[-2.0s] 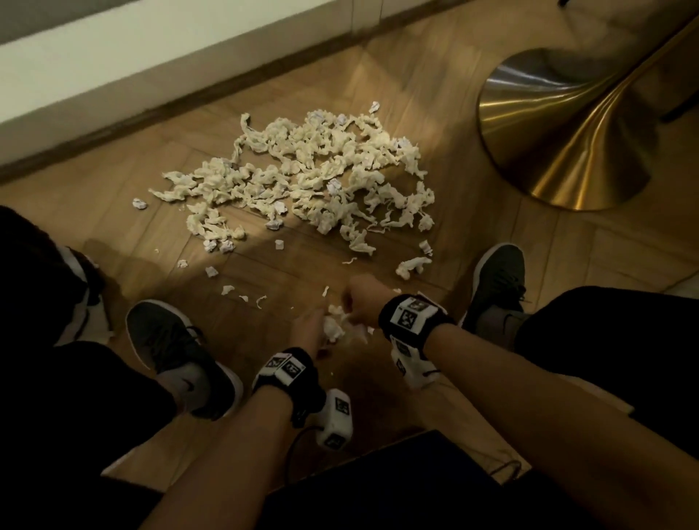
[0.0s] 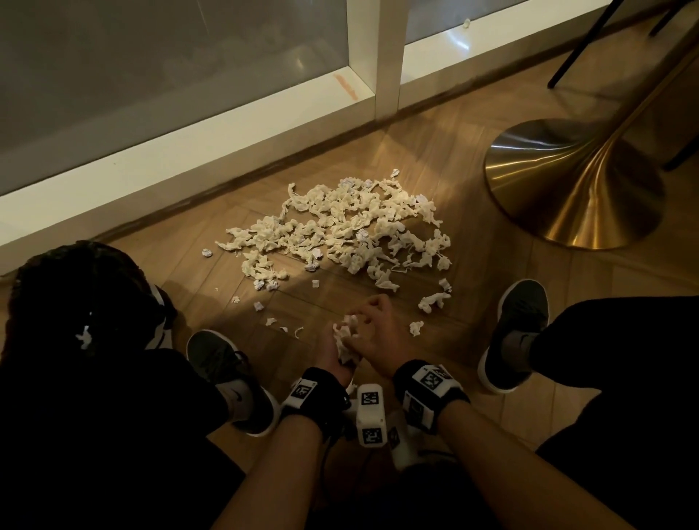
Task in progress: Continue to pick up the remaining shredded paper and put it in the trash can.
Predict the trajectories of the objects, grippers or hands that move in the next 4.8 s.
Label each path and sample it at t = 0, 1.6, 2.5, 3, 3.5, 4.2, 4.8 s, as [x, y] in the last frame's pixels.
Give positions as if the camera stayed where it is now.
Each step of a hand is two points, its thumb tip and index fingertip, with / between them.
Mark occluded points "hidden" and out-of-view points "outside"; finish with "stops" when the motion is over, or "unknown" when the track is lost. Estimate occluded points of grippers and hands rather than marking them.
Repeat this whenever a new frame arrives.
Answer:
wad of shredded paper: [345, 337] [354, 337] [363, 332] [347, 343] [350, 335] [349, 326] hidden
left hand: [339, 320]/[354, 326] [359, 320]/[361, 321] [363, 331]/[373, 341] [343, 328]/[357, 331] [347, 306]/[370, 314] [345, 306]/[367, 315] [360, 314]/[374, 330]
right hand: [344, 337]/[346, 315] [346, 351]/[342, 336] [355, 356]/[349, 318] [340, 356]/[336, 325] [344, 341]/[345, 327] [350, 337]/[355, 335] [358, 345]/[365, 340]

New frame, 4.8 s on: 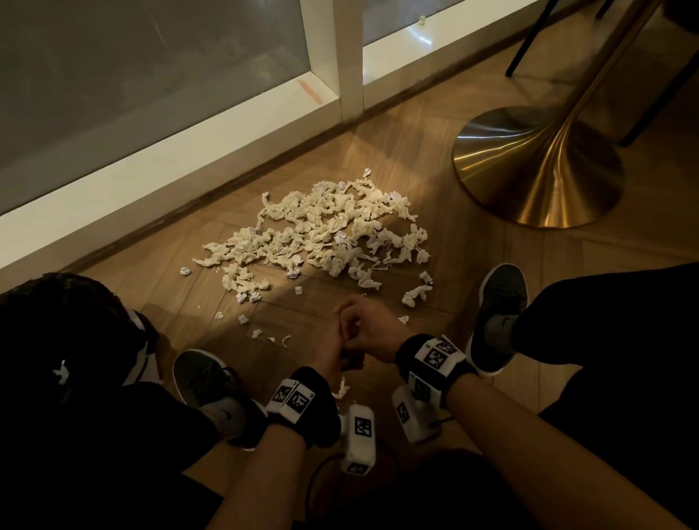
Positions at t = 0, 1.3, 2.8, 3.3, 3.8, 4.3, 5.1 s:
wad of shredded paper: hidden [331, 342] hidden outside hidden hidden hidden
left hand: [343, 316]/[357, 330] [332, 323]/[352, 323] [186, 264]/[182, 293] outside [13, 329]/[31, 345] [220, 291]/[219, 305] [332, 395]/[344, 382]
right hand: [343, 347]/[348, 342] [325, 356]/[325, 324] [341, 323]/[347, 348] unknown

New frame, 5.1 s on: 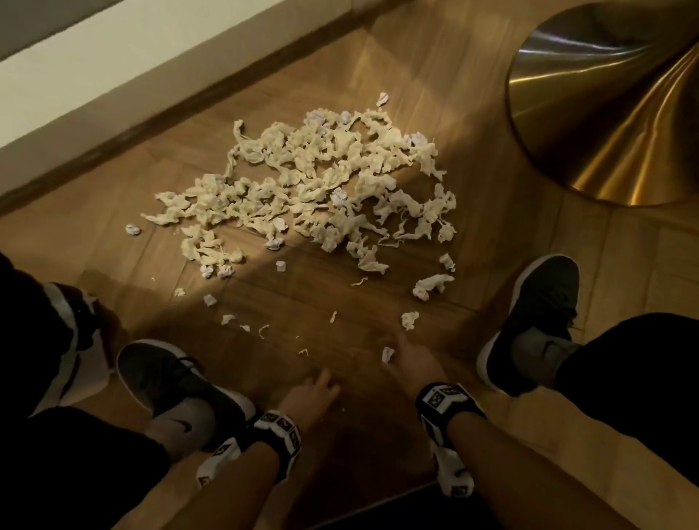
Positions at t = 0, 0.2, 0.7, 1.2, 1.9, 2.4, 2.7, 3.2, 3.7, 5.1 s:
wad of shredded paper: [328, 398] [330, 396] [374, 286] [380, 279] [365, 339] [343, 404] [324, 397] [318, 405] [328, 398] [303, 399]
left hand: [317, 405]/[333, 386] [325, 392]/[328, 386] [373, 292]/[372, 286] [376, 280]/[373, 272] [363, 343]/[363, 345] [347, 379]/[350, 385] [319, 360]/[358, 375] [326, 374]/[347, 372] [324, 365]/[345, 382] [313, 382]/[331, 389]
right hand: [385, 356]/[391, 343] [386, 356]/[383, 351] [408, 323]/[405, 313] [419, 298]/[420, 296] [375, 349]/[376, 322] [335, 405]/[337, 398] [325, 404]/[325, 395] [314, 420]/[314, 398] [327, 396]/[315, 392] [307, 415]/[300, 408]

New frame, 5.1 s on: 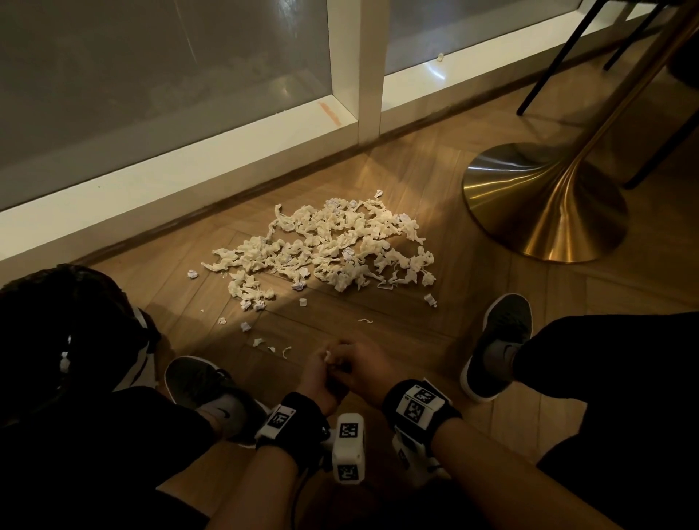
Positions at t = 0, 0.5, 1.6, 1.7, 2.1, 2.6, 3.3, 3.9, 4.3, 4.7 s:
wad of shredded paper: [329, 356] [335, 353] [347, 378] [348, 380] hidden hidden hidden hidden hidden hidden
left hand: [333, 355]/[347, 353] [337, 351]/[355, 348] [352, 349]/[366, 355] [358, 343]/[368, 367] [328, 349]/[336, 353] [319, 334]/[351, 345] [278, 298]/[285, 318] [14, 278]/[17, 305] outside/[4, 326] [135, 286]/[138, 297]
right hand: [331, 367]/[326, 364] [332, 360]/[329, 363] [341, 362]/[343, 337] [344, 368]/[345, 340] [323, 377]/[316, 343] [323, 359]/[321, 358] [315, 349]/[310, 328] [378, 388]/[381, 392] [380, 389]/[387, 383] [377, 388]/[377, 393]

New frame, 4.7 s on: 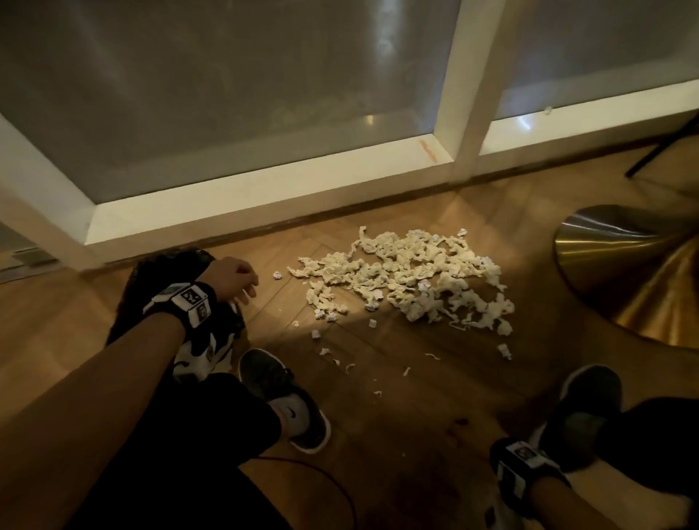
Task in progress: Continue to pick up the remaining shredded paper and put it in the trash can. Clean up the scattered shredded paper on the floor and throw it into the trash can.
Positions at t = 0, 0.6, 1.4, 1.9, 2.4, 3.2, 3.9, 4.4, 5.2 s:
wad of shredded paper: [424, 309] [424, 309] [436, 304] [436, 300] [443, 336] [414, 372] [425, 377] [413, 379] [424, 382]
left hand: [256, 277]/[256, 287] [436, 439]/[433, 448] [416, 314]/[439, 301] [435, 306]/[428, 306] [440, 324]/[445, 337] [411, 355]/[432, 365] [424, 371]/[447, 382] [412, 374]/[426, 377] [421, 373]/[429, 379]
right hand: [448, 429]/[447, 435] [490, 423]/[491, 432] [503, 353]/[503, 353] [473, 332]/[473, 334] [442, 343]/[438, 341] [417, 382]/[414, 369] [424, 384]/[427, 384] [414, 394]/[410, 391] [417, 389]/[417, 378]

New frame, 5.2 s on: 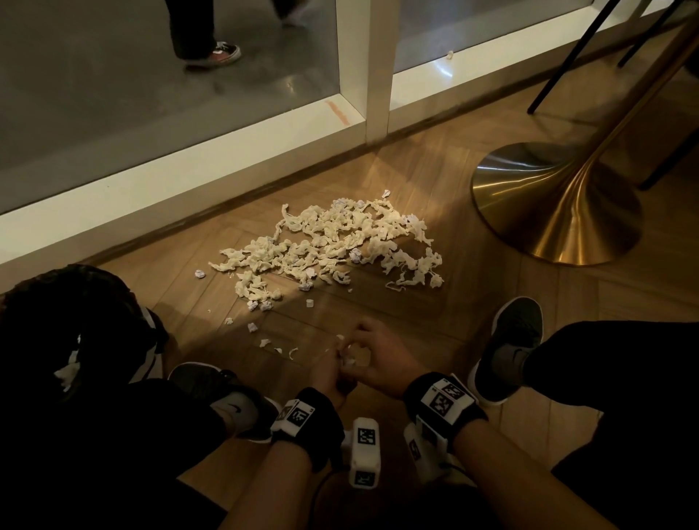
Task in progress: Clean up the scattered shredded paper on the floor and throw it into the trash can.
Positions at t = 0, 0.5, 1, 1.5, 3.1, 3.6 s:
wad of shredded paper: [347, 356] [339, 361] [338, 357] [344, 354] [333, 338] [331, 343]
left hand: [347, 347]/[355, 351] [337, 341]/[361, 345] [337, 337]/[361, 345] [346, 351]/[360, 353] [327, 328]/[353, 329] [330, 326]/[351, 332]
right hand: [339, 365]/[339, 354] [341, 363]/[333, 358] [336, 359]/[332, 369] [340, 367]/[341, 371] [336, 358]/[324, 351] [333, 353]/[326, 351]

